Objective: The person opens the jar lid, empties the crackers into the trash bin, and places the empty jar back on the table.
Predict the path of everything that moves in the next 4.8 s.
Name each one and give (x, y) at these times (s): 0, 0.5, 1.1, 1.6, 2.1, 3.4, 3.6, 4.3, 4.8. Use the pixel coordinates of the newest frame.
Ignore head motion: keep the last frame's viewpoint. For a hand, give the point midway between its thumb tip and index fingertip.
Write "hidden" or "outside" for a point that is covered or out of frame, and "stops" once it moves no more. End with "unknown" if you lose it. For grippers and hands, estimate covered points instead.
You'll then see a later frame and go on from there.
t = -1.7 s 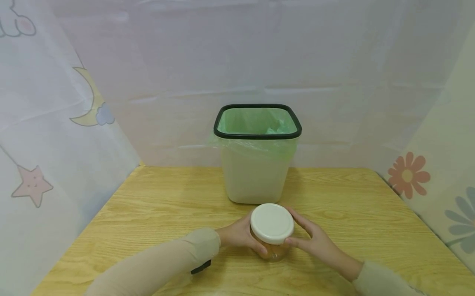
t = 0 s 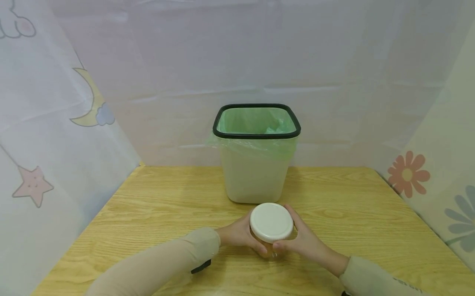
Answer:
white round jar lid: (272, 221) (272, 217) (287, 210) (301, 208) (311, 210) (317, 215) (318, 215) (317, 217) (314, 226)
clear plastic jar of crackers: (271, 243) (271, 242) (270, 236) (271, 233) stops
right hand: (284, 224) (286, 219) (301, 214) (316, 212) (326, 213) unknown

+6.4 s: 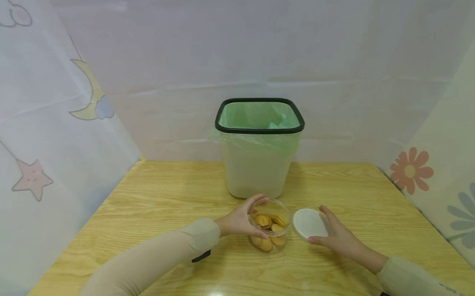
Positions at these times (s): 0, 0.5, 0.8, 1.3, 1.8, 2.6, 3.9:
clear plastic jar of crackers: (269, 225) (269, 225) (270, 226) (269, 226) (264, 225) (257, 220) (243, 208)
left hand: (271, 215) (268, 216) (270, 218) (273, 221) (269, 218) (259, 212) (241, 198)
right hand: (321, 224) (321, 224) (321, 224) (321, 224) (319, 221) (326, 150) (303, 118)

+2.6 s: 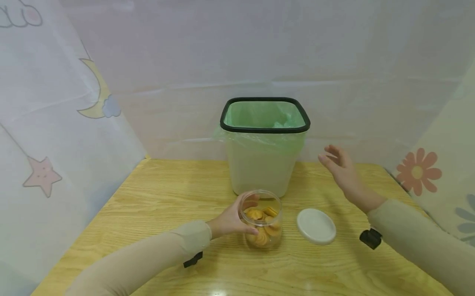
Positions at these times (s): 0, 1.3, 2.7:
clear plastic jar of crackers: (261, 220) (247, 207) (224, 185)
left hand: (263, 211) (245, 197) (220, 177)
right hand: (331, 150) (308, 118) (306, 110)

